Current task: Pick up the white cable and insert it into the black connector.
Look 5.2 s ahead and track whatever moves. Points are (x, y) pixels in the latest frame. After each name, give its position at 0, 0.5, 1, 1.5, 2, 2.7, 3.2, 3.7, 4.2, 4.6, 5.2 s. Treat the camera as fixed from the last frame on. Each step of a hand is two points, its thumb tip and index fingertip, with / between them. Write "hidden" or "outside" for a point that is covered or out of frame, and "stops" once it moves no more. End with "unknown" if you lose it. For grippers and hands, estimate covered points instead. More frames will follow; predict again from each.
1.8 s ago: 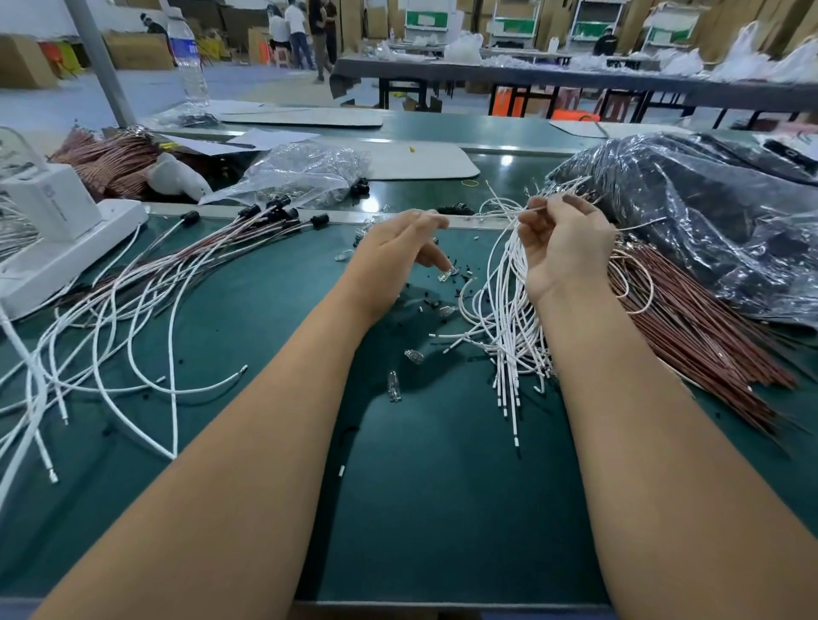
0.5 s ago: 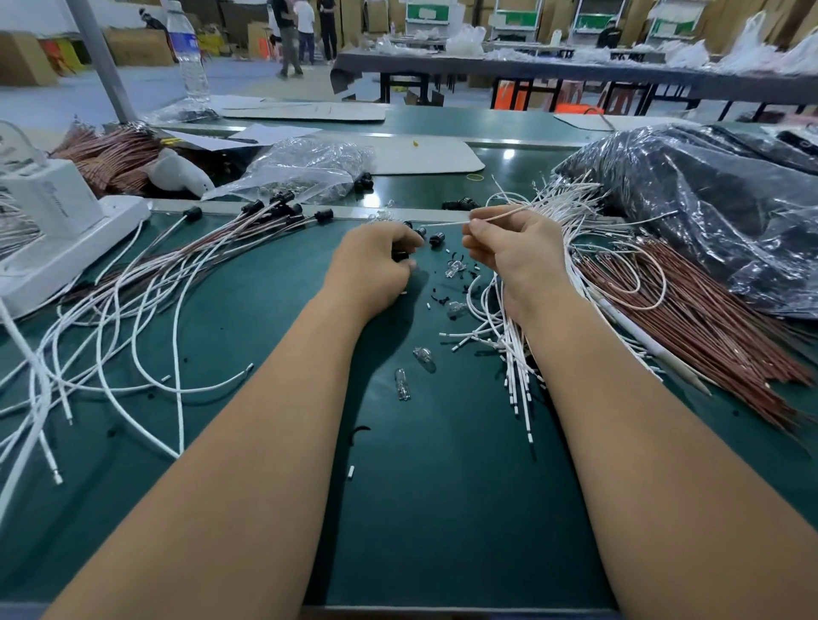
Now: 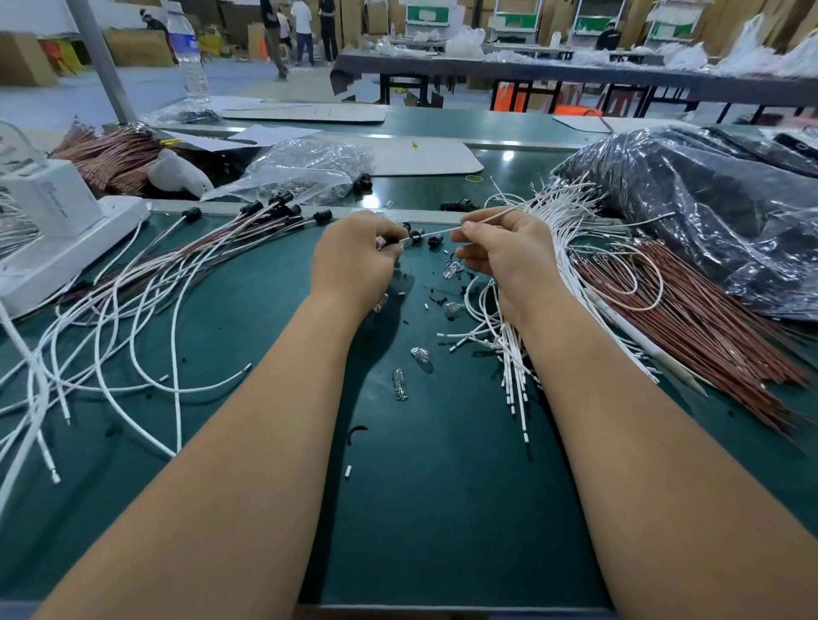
white cable: (514, 208) (520, 204) (517, 205) (516, 211) (495, 215) (441, 218) (407, 218) (395, 225) (271, 311) (256, 321) (263, 328)
black connector: (382, 242) (408, 239) (418, 232) (413, 223) (428, 230) (461, 215) (462, 214) (455, 215) (439, 233) (411, 230) (432, 238)
left hand: (396, 243)/(405, 230) (416, 251)/(413, 231) (427, 243)/(426, 224) (413, 238)/(418, 205) (426, 244)/(424, 225) (386, 234)/(399, 230) (352, 223)/(374, 205) (380, 237)/(393, 231) (425, 226)/(424, 245) (397, 219)/(402, 232) (415, 237)/(420, 241)
right hand: (466, 230)/(464, 224) (470, 225)/(467, 217) (466, 221)/(464, 215) (457, 226)/(457, 220) (439, 237)/(437, 230) (466, 220)/(467, 212) (468, 219)/(471, 211) (462, 225)/(463, 213) (449, 232)/(450, 223) (490, 215)/(487, 213) (473, 212)/(477, 222)

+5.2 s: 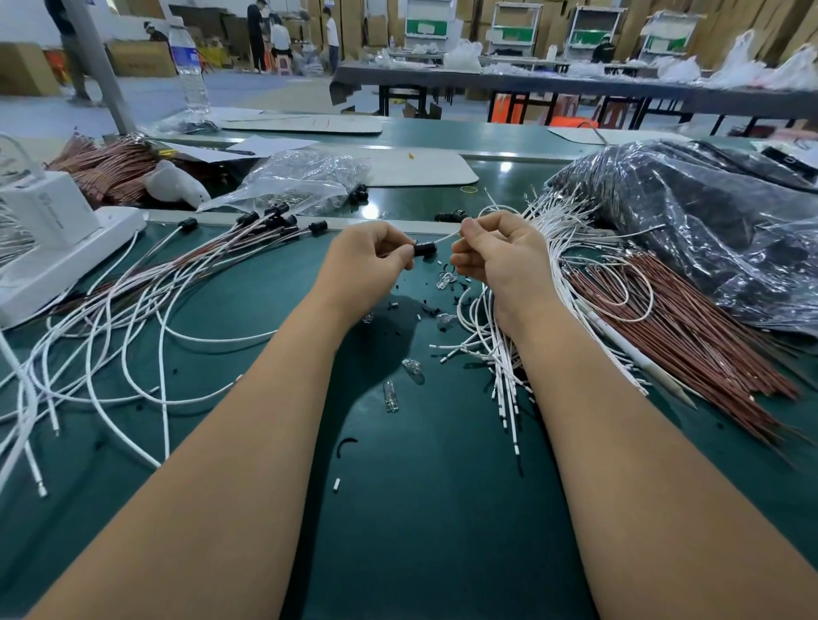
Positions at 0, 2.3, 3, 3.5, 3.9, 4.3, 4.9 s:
white cable: (256, 337) (235, 360) (241, 359) (242, 360) (237, 362) (242, 366) (243, 368)
black connector: (424, 249) (427, 236) (434, 253) (428, 242) (411, 209) (405, 215) (421, 216)
thin brown wires: hidden hidden (584, 241) (531, 214) (434, 219) (524, 220) (473, 226)
left hand: (407, 248)/(413, 252) (421, 240)/(419, 243) (425, 250)/(422, 254) (416, 239)/(416, 247) (397, 216)/(404, 219) (390, 223)/(397, 227) (408, 225)/(409, 228)
right hand: (465, 224)/(468, 234) (587, 265)/(597, 265) (619, 201)/(616, 205) (547, 202)/(525, 212) (491, 203)/(470, 210) (521, 208)/(501, 227) (420, 228)/(418, 240)

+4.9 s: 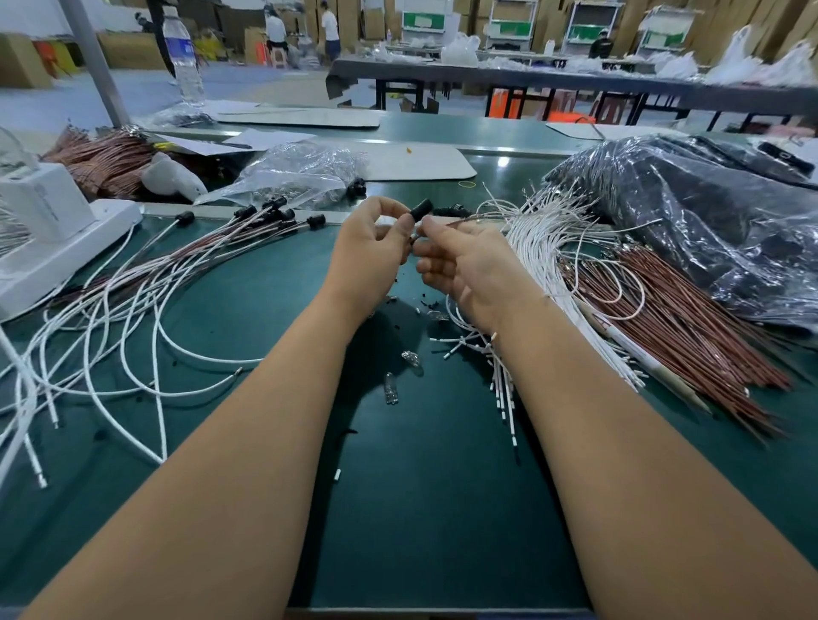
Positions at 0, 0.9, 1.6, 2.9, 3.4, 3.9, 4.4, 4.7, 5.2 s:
black connector: (421, 210) (432, 238) (426, 243) (436, 237) (428, 232) (429, 236) (433, 238) (435, 232) (436, 232)
thin brown wires: (473, 220) (544, 191) (473, 219) (290, 298) (295, 298) (301, 296) stops
left hand: (408, 219)/(408, 222) (415, 237)/(420, 244) (421, 245)/(423, 249) (423, 242)/(421, 249) (415, 240)/(413, 256) (419, 248)/(416, 261) (421, 246)/(418, 260) stops
right hand: (420, 221)/(417, 234) (491, 201)/(484, 209) (430, 231)/(429, 236) (452, 228)/(450, 231) (454, 226)/(441, 227) (453, 230)/(449, 224) (453, 228)/(452, 228) stops

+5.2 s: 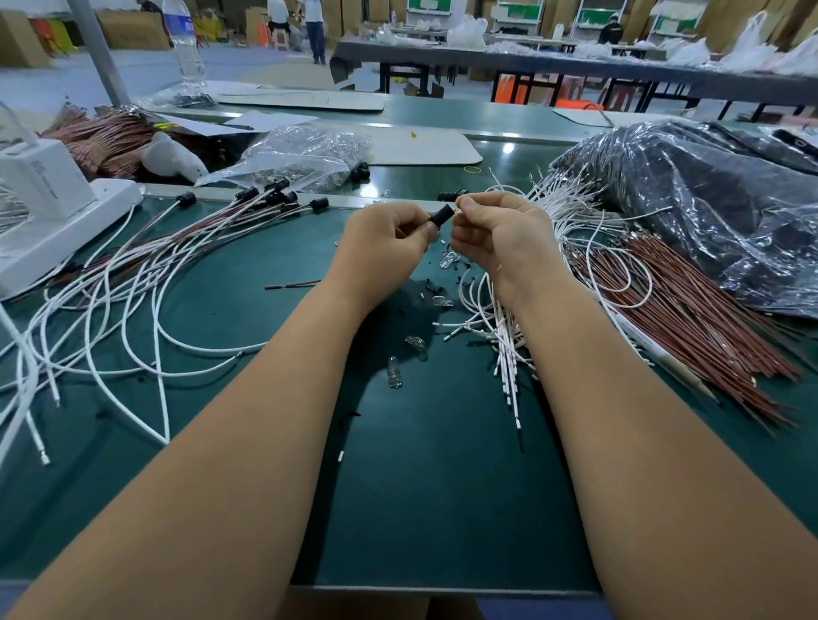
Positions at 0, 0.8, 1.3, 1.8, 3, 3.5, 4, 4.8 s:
white cable: (248, 348) (245, 349) (238, 352) (224, 356) (217, 358) (348, 300) (339, 302) (215, 357)
black connector: (442, 216) (441, 222) (433, 214) (428, 222) (422, 221) (403, 200) (422, 209) (386, 200)
thin brown wires: (308, 284) (304, 286) (297, 285) (286, 284) (287, 277) (281, 260) (278, 269) (269, 284)
left hand: (429, 230)/(430, 247) (428, 233)/(421, 254) (419, 223)/(420, 242) (422, 228)/(420, 235) (411, 235)/(409, 243) (409, 211)/(418, 199) (420, 224)/(416, 218) (377, 212)/(383, 219)
right hand: (458, 206)/(459, 206) (454, 215)/(452, 217) (432, 219)/(434, 219) (434, 210)/(438, 222) (413, 233)/(421, 218) (401, 220)/(399, 189) (425, 210)/(429, 207) (393, 271)/(387, 272)

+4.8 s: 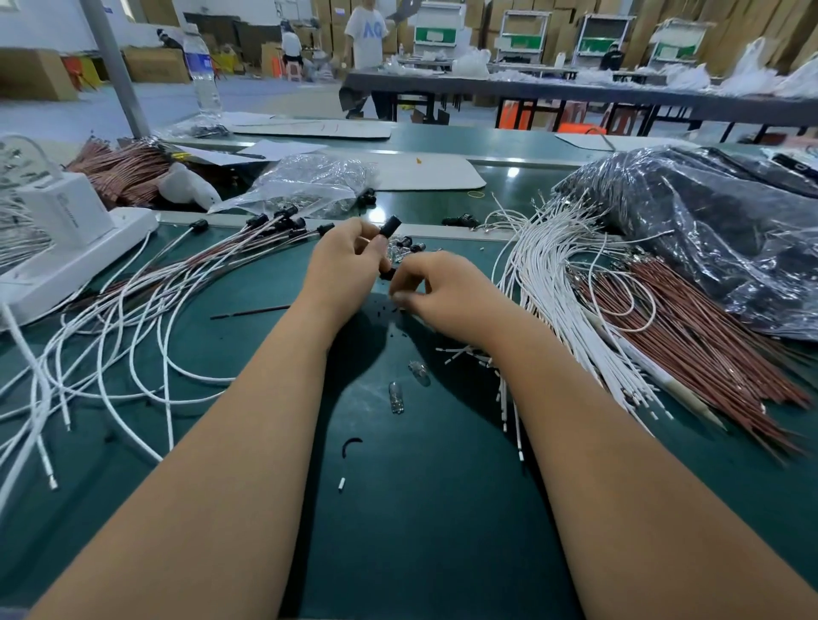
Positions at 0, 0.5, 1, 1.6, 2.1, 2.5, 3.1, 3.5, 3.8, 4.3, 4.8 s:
white cable: (220, 380) (225, 378) (224, 379) (212, 382) (206, 387) (199, 385) (200, 386) (209, 380) (211, 379) (224, 376) (228, 374)
black connector: (390, 226) (429, 253) (431, 259) (432, 258) (428, 263) (424, 264) (425, 264) (426, 258) (415, 252) (423, 255) (423, 255)
thin brown wires: (275, 308) (288, 304) (289, 304) (279, 301) (276, 301) (263, 301) (260, 302) (269, 307) (263, 311) (288, 304) (292, 303)
left hand: (381, 238)/(386, 244) (419, 260)/(422, 263) (419, 263)/(422, 269) (419, 262)/(421, 273) (416, 270)/(419, 283) (412, 267)/(413, 277) (416, 260)/(410, 275) (416, 254)/(415, 269) (408, 259)/(410, 262) (418, 264)/(420, 274) (419, 259)/(422, 269)
right hand: (396, 295)/(390, 295) (456, 237)/(452, 242) (448, 247)/(449, 250) (451, 244)/(449, 249) (442, 256)/(443, 258) (439, 257)/(439, 261) (439, 253)/(440, 258) (433, 246)/(438, 250) (424, 253)/(421, 246) (433, 255)/(427, 252) (431, 255)/(427, 252)

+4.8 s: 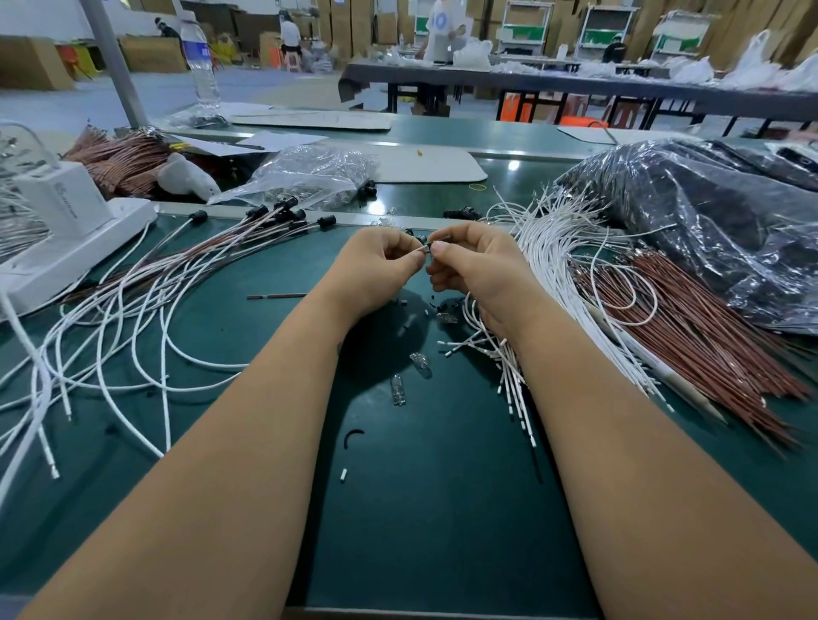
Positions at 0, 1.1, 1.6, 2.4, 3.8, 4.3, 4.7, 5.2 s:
white cable: (230, 366) (228, 370) (230, 370) (347, 325) (233, 368) stops
thin brown wires: (294, 295) (295, 291) (293, 296) (273, 310) (269, 330) stops
left hand: (421, 252)/(424, 262) (412, 248)/(425, 231) (424, 246)/(425, 251) (419, 257)/(421, 254) (426, 260)/(427, 280) (428, 255)/(428, 282) (425, 256)/(427, 280) (425, 249)/(433, 264)
right hand: (434, 248)/(429, 245) (457, 230)/(451, 230) (451, 230)/(444, 230) (437, 243)/(432, 239) (451, 238)/(454, 247) (452, 236)/(460, 250) (448, 238)/(454, 253) (455, 222)/(448, 245)

